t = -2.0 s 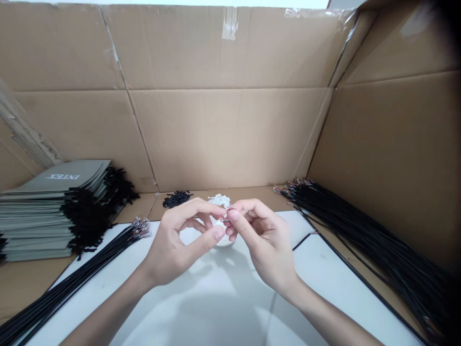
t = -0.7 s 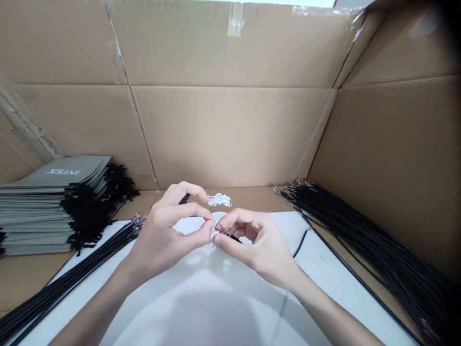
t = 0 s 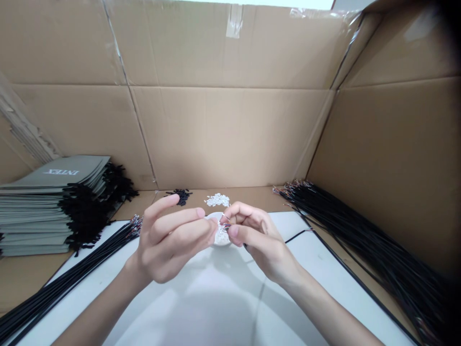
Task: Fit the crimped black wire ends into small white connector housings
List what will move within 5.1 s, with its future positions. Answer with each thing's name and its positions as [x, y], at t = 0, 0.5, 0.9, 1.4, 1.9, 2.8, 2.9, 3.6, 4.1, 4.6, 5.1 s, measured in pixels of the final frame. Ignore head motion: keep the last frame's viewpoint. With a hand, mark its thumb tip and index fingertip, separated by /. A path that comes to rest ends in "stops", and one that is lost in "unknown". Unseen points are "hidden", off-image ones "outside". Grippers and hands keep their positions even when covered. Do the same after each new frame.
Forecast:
black cable with crimped wire ends: [246, 247] [247, 251] [251, 253] [232, 228] [271, 242] [266, 240] [268, 240] [243, 245] [243, 239] [290, 235] [249, 250]
small white connector housing: [219, 230] [219, 230] [220, 230] [224, 222] [226, 228] [223, 222] [223, 224] [224, 218] [225, 222] [226, 225] [217, 231]
left hand: [211, 222]/[210, 242] [218, 231]/[218, 222] [204, 222]/[203, 260] [223, 210]/[233, 234] [224, 226]/[234, 236] [221, 219]/[224, 214] [218, 222]/[224, 222] [216, 222]/[223, 228] [218, 223]/[223, 233] [221, 237]/[226, 239] [213, 220]/[218, 233]
right hand: [223, 228]/[222, 228] [223, 226]/[227, 240] [225, 226]/[227, 237] [233, 223]/[237, 229] [240, 227]/[246, 236] [238, 224]/[240, 234] [236, 222]/[241, 231] [231, 213]/[238, 228] [236, 204]/[235, 217] [236, 215]/[238, 222] [226, 231]/[224, 236]

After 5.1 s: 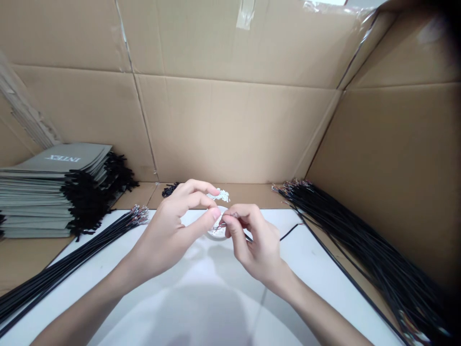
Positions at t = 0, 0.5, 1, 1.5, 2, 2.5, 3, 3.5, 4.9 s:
black cable with crimped wire ends: [249, 238] [252, 244] [238, 227] [265, 241] [271, 245] [266, 247] [245, 254] [246, 249] [265, 240]
small white connector housing: [218, 220] [219, 232] [228, 231] [225, 228] [226, 230] [223, 231] [218, 226] [220, 226] [223, 230]
left hand: [215, 209]/[219, 222] [207, 209]/[218, 220] [231, 223]/[230, 232] [228, 220]/[228, 227] [232, 223]/[231, 225] [232, 233]/[212, 220] [216, 224]/[224, 217] [221, 223]/[220, 223] [227, 229]/[222, 227]
right hand: [227, 221]/[225, 225] [223, 218]/[220, 225] [235, 218]/[241, 228] [241, 232]/[250, 248] [242, 231]/[248, 247] [232, 232]/[236, 247] [226, 223]/[228, 231] [228, 222]/[232, 231] [234, 226]/[241, 234]

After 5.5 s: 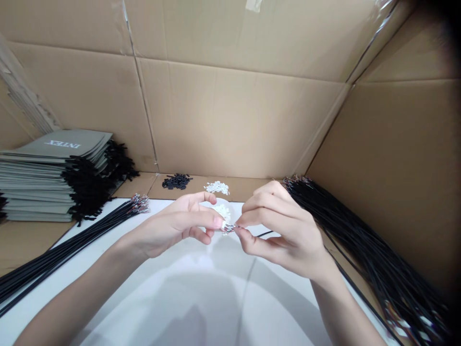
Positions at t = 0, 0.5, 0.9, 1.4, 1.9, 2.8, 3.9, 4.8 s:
black cable with crimped wire ends: [264, 234] [266, 232] [263, 232] [261, 233] [261, 232] [248, 228] [241, 221] [233, 213]
small white connector housing: [224, 225] [225, 222] [227, 223] [227, 227] [225, 226] [222, 211] stops
left hand: [228, 221]/[221, 206] [224, 207]/[215, 209] [230, 216]/[230, 228] [231, 220]/[229, 233] [232, 223]/[229, 229] [222, 208]/[225, 211] [221, 211]/[226, 212] [220, 208]/[223, 208]
right hand: [238, 227]/[242, 237] [240, 219]/[242, 232] [241, 221]/[244, 234] [241, 225]/[247, 239] [232, 224]/[237, 233] [233, 198]/[235, 206] [231, 204]/[236, 211] [229, 209]/[233, 217]

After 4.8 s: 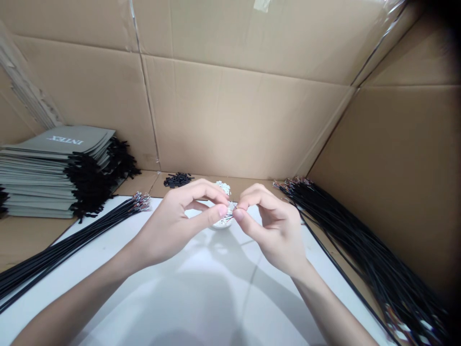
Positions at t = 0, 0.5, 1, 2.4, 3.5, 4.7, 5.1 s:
black cable with crimped wire ends: [239, 213] [268, 224] [267, 225] [257, 228] [257, 227] [248, 229] [235, 217]
left hand: [226, 208]/[228, 208] [234, 215]/[238, 210] [235, 213]/[239, 209] [233, 209]/[231, 205] [235, 211]/[230, 207] [223, 207]/[233, 206] [221, 200]/[229, 208]
right hand: [234, 210]/[239, 217] [244, 216]/[248, 227] [245, 216]/[250, 227] [235, 218]/[235, 224] [238, 211]/[236, 217] [236, 205]/[239, 214] [231, 214]/[236, 221]

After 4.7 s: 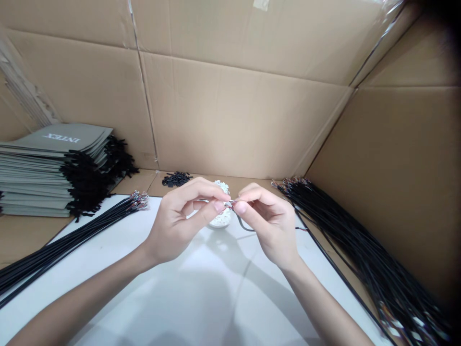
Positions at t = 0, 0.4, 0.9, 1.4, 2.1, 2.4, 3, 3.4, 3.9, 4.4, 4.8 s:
black cable with crimped wire ends: [245, 228] [232, 216] [243, 237] [245, 236] [245, 226] [244, 219] [265, 227] [262, 226] [244, 227] [231, 214] [240, 229]
small white connector housing: [227, 205] [221, 213] [218, 218] [222, 211] [227, 210] [229, 210] [228, 212] [227, 211] [225, 208] [222, 211] [221, 209]
left hand: [221, 206]/[230, 205] [219, 199]/[226, 207] [217, 211]/[222, 217] [223, 206]/[228, 207] [230, 211]/[233, 208] [233, 211]/[235, 208] [234, 214]/[226, 212] [235, 216]/[219, 215] [228, 208]/[232, 204] [223, 210]/[225, 217] [221, 204]/[225, 211]
right hand: [234, 204]/[237, 213] [229, 213]/[233, 219] [225, 214]/[227, 220] [228, 207]/[233, 216] [237, 211]/[243, 222] [238, 211]/[243, 222] [234, 213]/[241, 225] [233, 210]/[238, 222] [232, 209]/[235, 217] [224, 214]/[227, 221] [225, 209]/[227, 216]

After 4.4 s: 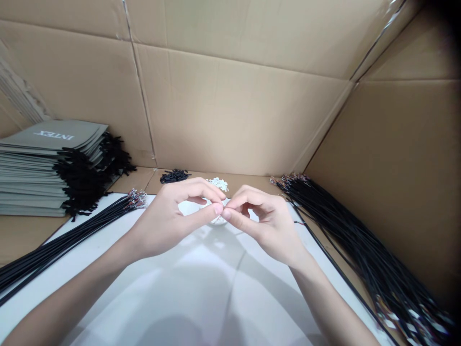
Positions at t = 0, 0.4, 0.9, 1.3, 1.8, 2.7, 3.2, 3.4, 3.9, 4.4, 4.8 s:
black cable with crimped wire ends: [230, 211] [240, 227] [236, 217] [260, 219] [263, 222] [262, 221] [267, 224] [268, 223] [251, 223] [241, 224] [240, 223]
small white connector housing: [221, 209] [220, 207] [221, 208] [223, 206] [228, 211] [231, 212] [230, 209] [231, 207] [228, 205] [226, 208] [226, 203]
left hand: [222, 208]/[224, 215] [219, 202]/[224, 209] [226, 207]/[225, 205] [227, 207]/[233, 207] [232, 212]/[238, 213] [234, 214]/[241, 209] [230, 208]/[241, 209] [234, 208]/[244, 200] [231, 208]/[238, 202] [229, 211]/[235, 214] [232, 206]/[235, 201]
right hand: [223, 212]/[226, 219] [224, 207]/[226, 214] [231, 210]/[236, 219] [240, 223]/[246, 234] [242, 224]/[246, 233] [243, 226]/[247, 233] [240, 214]/[246, 225] [240, 213]/[244, 224] [234, 210]/[234, 217] [239, 207]/[234, 217] [235, 204]/[232, 213]

